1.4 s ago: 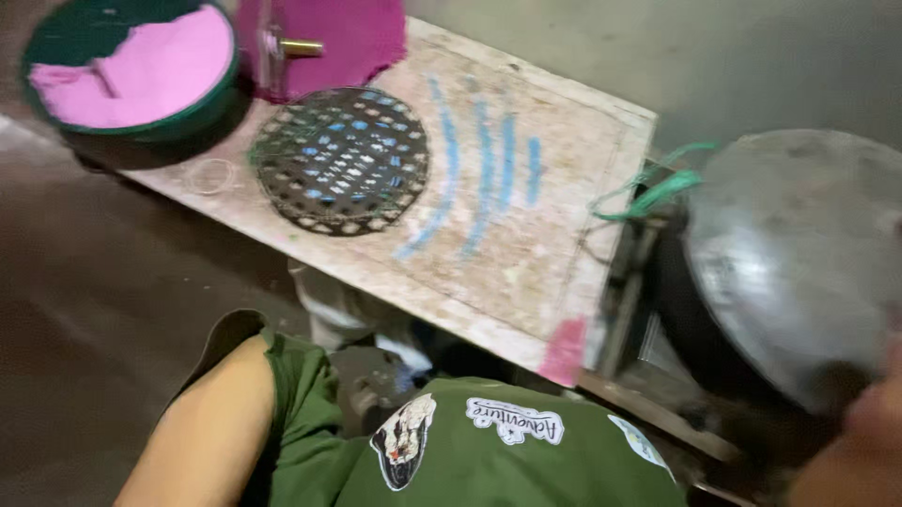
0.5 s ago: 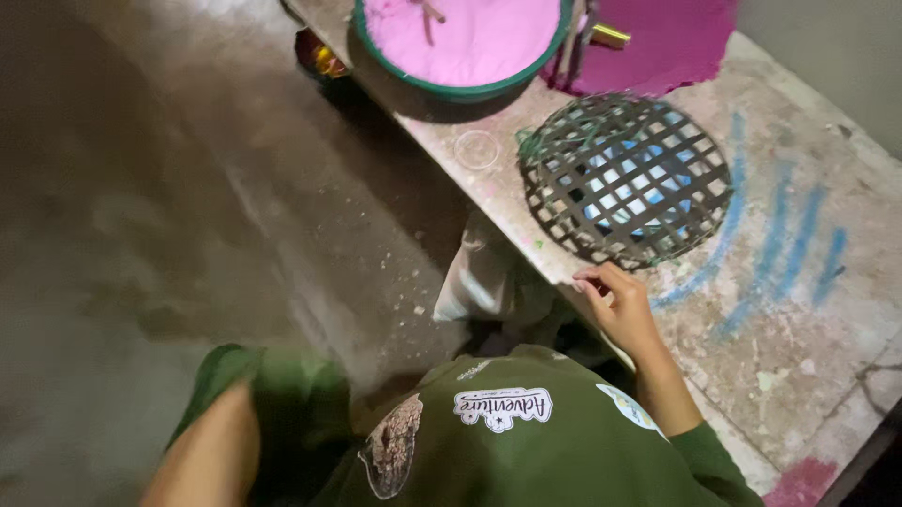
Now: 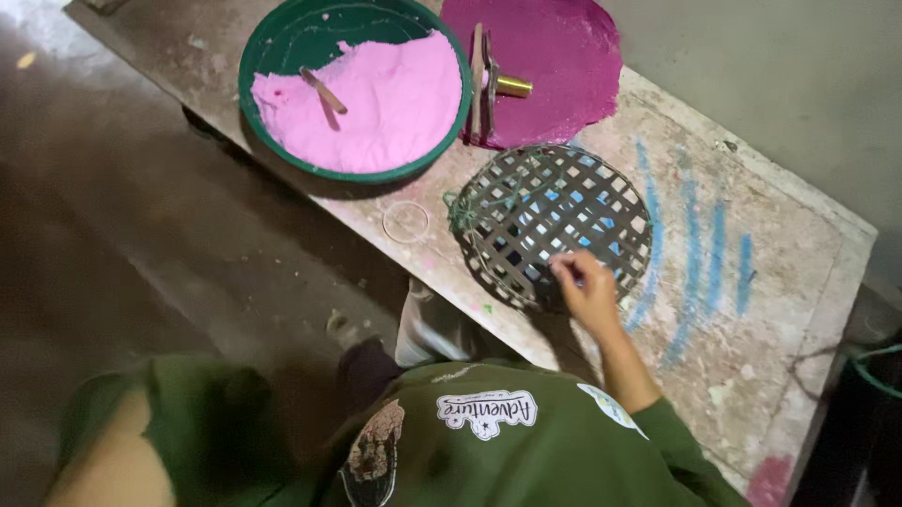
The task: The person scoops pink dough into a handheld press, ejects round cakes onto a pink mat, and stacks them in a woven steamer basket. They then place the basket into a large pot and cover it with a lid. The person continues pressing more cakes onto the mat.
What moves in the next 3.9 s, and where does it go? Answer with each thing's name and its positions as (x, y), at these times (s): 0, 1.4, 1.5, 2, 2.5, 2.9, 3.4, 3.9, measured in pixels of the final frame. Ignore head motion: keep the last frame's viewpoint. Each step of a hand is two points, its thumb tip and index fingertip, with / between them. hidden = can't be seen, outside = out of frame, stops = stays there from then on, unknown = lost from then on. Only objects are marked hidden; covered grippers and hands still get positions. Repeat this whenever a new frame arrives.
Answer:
round woven steamer basket: (552, 228) (510, 317) (511, 323) (526, 324) (661, 355) (638, 340) (605, 308) (591, 302)
round purple-pink mesh mat: (543, 63) (560, 239) (569, 247) (586, 256) (774, 354) (773, 351) (738, 306) (720, 298)
white plastic ring: (406, 221) (421, 231) (427, 225) (486, 194) (555, 274) (563, 275) (558, 274) (552, 272)
left hand: (213, 476)/(223, 456) (409, 257)/(410, 252) (418, 253)/(417, 250) (482, 233)/(484, 232) (537, 283)/(536, 288) (552, 281)/(558, 280) (535, 271)/(535, 268) (539, 278)/(542, 276)
right hand: (558, 263)/(557, 259) (629, 303)/(624, 310) (629, 311)/(628, 323) (645, 349)/(649, 344) (751, 474)/(745, 469) (733, 463)/(734, 461) (722, 411)/(734, 410) (712, 401)/(721, 399)

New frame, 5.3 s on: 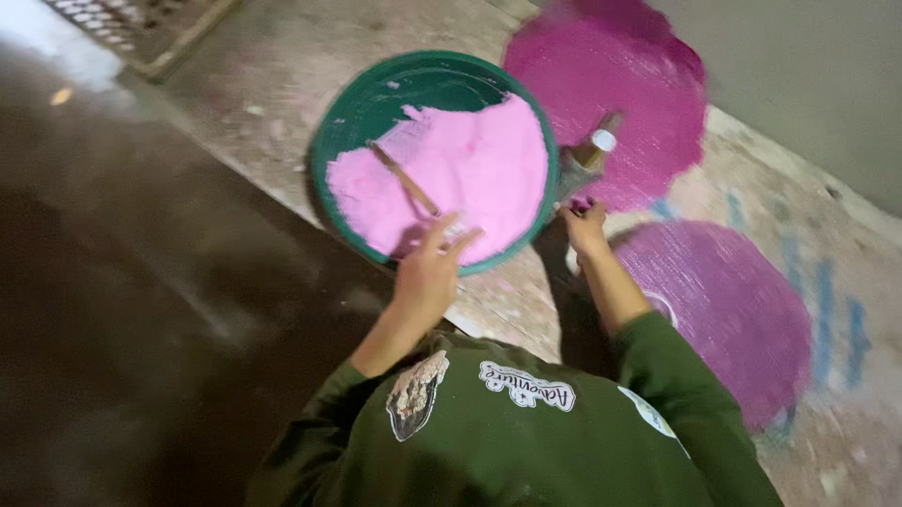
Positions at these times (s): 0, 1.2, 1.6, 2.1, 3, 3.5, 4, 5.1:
wooden press half with brass barrel: (585, 159) (284, 199) (332, 209) (395, 176) (388, 175) (346, 151) (338, 199) (341, 191)
wooden press half with white plunger: (576, 172) (345, 238) (382, 245) (483, 121) (435, 99) (370, 82) (344, 133) (344, 126)
left hand: (456, 255)/(475, 235) (403, 253)/(437, 237) (353, 217)/(373, 215) (425, 225)/(438, 217) (419, 179)/(404, 134) (375, 167)/(354, 127) (374, 187)/(357, 162) (366, 186)/(360, 176)
right hand: (566, 214)/(584, 197) (440, 264)/(433, 244) (474, 274)/(490, 265) (485, 153)/(479, 76) (410, 188)/(399, 160) (469, 139)/(443, 109) (435, 161)/(452, 110) (434, 187)/(452, 157)

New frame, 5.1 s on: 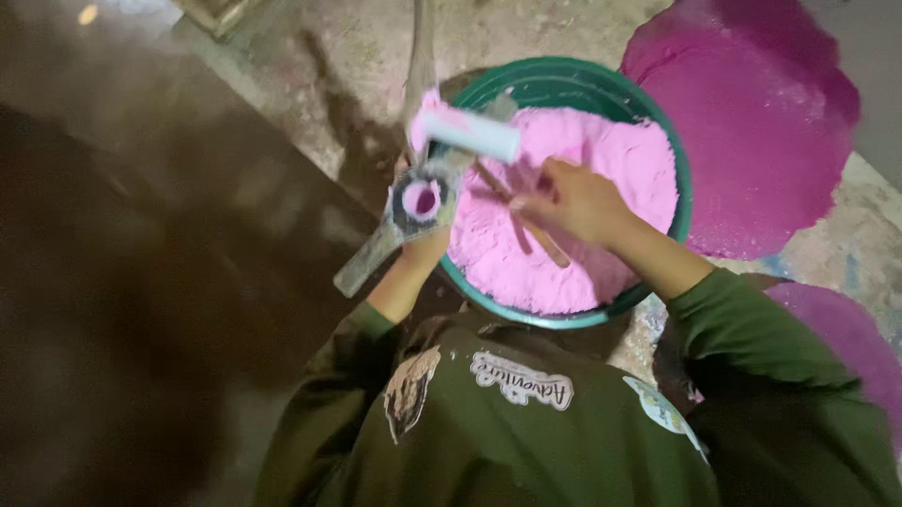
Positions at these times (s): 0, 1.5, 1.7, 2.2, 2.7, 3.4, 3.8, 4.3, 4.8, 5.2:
wooden press half with brass barrel: (421, 200) (333, 233) (348, 230) (370, 199) (517, 227) (500, 223) (496, 205) (485, 172) (469, 125) (614, 285)
wooden press half with white plunger: (430, 123) (301, 142) (322, 142) (363, 111) (576, 172) (591, 173) (574, 141) (532, 80) (506, 47) (836, 290)
small wooden spatula: (524, 218) (491, 172) (506, 169) (514, 281) (594, 247) (534, 268) (551, 246) (541, 235) (540, 234) (475, 244)
left hand: (442, 190)/(437, 177) (373, 234)/(372, 225) (387, 231)/(385, 220) (404, 197)/(397, 189) (526, 227)/(531, 194) (528, 233)/(534, 172) (516, 220)/(516, 156) (511, 180)/(494, 122) (479, 136)/(465, 106) (607, 320)/(633, 310)
right hand: (529, 211)/(549, 174) (543, 194)/(536, 163) (563, 189)/(540, 163) (562, 283)/(530, 253) (627, 249)/(607, 223) (585, 263)/(561, 236) (616, 257)/(592, 220) (562, 264)/(555, 215) (552, 269)/(550, 225) (892, 385)/outside

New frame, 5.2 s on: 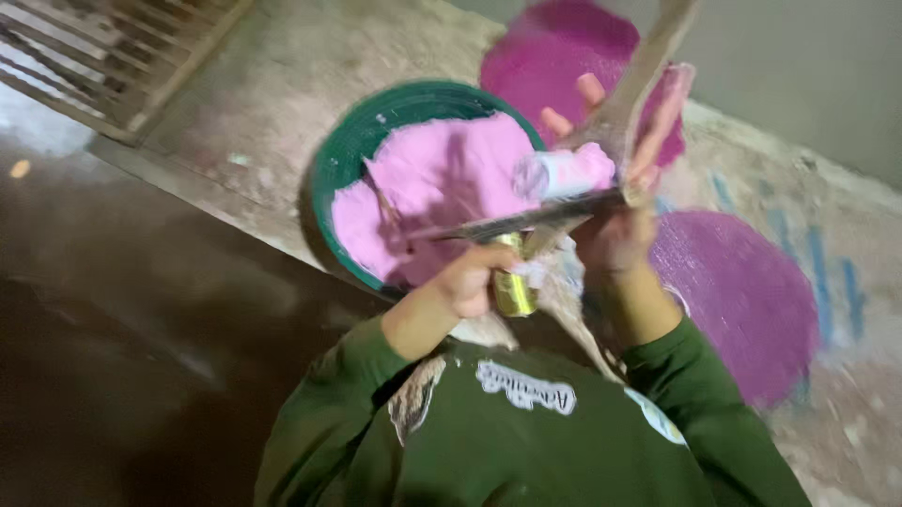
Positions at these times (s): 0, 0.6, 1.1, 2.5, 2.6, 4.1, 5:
white plastic ring: (672, 303) (672, 303) (672, 303) (672, 303) (672, 303) (672, 303) (676, 281)
wooden press half with brass barrel: (510, 232) (719, 365) (714, 316) (688, 333) (687, 329) (757, 326) (802, 344)
wooden press half with white plunger: (606, 158) (805, 436) (809, 369) (722, 324) (718, 318) (817, 343) (855, 371)
left hand: (512, 260)/(534, 250) (718, 393)/(735, 366) (705, 336)/(730, 298) (641, 226)/(649, 237) (645, 218)/(652, 231) (641, 312)/(661, 264) (683, 285)/(673, 230)
right hand: (644, 198)/(654, 104) (775, 437)/(834, 416) (820, 460)/(760, 381) (750, 354)/(746, 395) (745, 349)/(741, 381) (841, 393)/(762, 385) (871, 413)/(783, 391)

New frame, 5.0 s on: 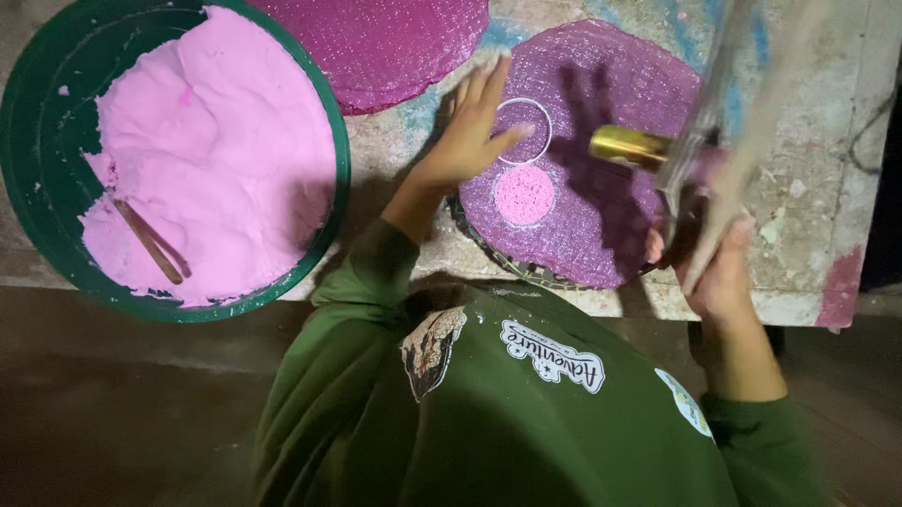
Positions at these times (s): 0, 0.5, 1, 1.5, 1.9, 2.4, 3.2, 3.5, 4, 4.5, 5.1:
white plastic ring: (520, 131) (517, 134) (517, 134) (517, 134) (517, 134) (517, 134) (520, 126) (582, 78) (569, 46) stops
wooden press half with brass barrel: (676, 155) (533, 119) (541, 125) (519, 124) (527, 117) (547, 111) (731, 136) (771, 149) (502, 367) (42, 272) (170, 251)
wooden press half with white plunger: (736, 169) (554, 82) (557, 90) (531, 93) (544, 81) (579, 82) (770, 142) (810, 156) (570, 423) (335, 295) (176, 127)
round pink dough cake: hidden hidden (522, 141) (522, 141) (522, 141) (522, 141) (522, 141) (522, 141) (522, 141) (513, 136) (502, 129)
left hand: (535, 129)/(511, 53) (395, 0)/(440, 22) (415, 19)/(452, 46) (397, 10)/(434, 37) outside/(446, 16) (471, 54)/(515, 74) (539, 157)/(515, 79) (616, 144)/(632, 22) (569, 403)/(573, 375) (165, 286)/(179, 247) (267, 255)/(248, 222)
right hand: (750, 219)/(665, 216) (599, 91)/(617, 151) (595, 100)/(620, 140) (573, 101)/(592, 137) (586, 86)/(600, 118) (624, 96)/(630, 146) (765, 200)/(707, 189) (780, 225)/(724, 214) (645, 438)/(643, 333) (393, 269)/(411, 214) (497, 145)/(508, 75)

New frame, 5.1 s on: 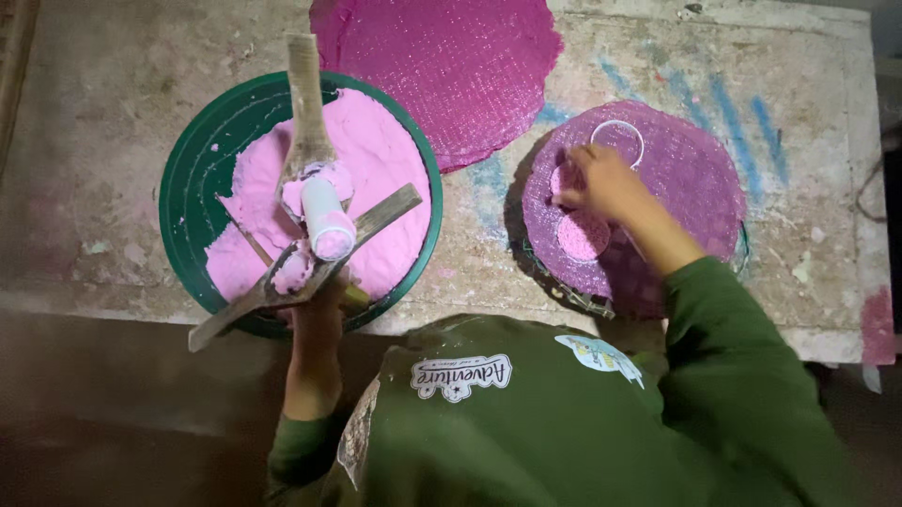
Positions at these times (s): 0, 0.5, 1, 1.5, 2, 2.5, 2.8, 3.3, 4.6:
wooden press half with brass barrel: (293, 275) (324, 214) (270, 215) (156, 256) (170, 254) (213, 239) (267, 217) (255, 214) (204, 173)
wooden press half with white plunger: (316, 176) (320, 140) (262, 130) (97, 186) (109, 185) (185, 142) (287, 135) (276, 126) (112, 81)
small wooden spatula: (254, 244) (254, 244) (254, 244) (234, 186) (254, 212) (309, 194) (293, 207) (254, 219) (262, 154)
round pink dough cake: (567, 182) (531, 152) (211, 235) (120, 268) (137, 266) hidden hidden hidden hidden
left hand: (370, 281)/(353, 254) (363, 213)/(335, 195) (298, 203)/(259, 183) (170, 222)/(119, 222) (185, 215)/(127, 214) (228, 206)/(161, 180) (306, 217)/(267, 180) (291, 213)/(252, 177) (227, 181)/(170, 148)
right hand: (555, 198)/(564, 144) (550, 147)/(541, 136) (329, 201)/(266, 200) (282, 195)/(258, 175) (289, 209)/(259, 208) (354, 186)/(337, 190) (333, 187)/(318, 180) (293, 202)/(281, 197) (296, 173)/(262, 143)

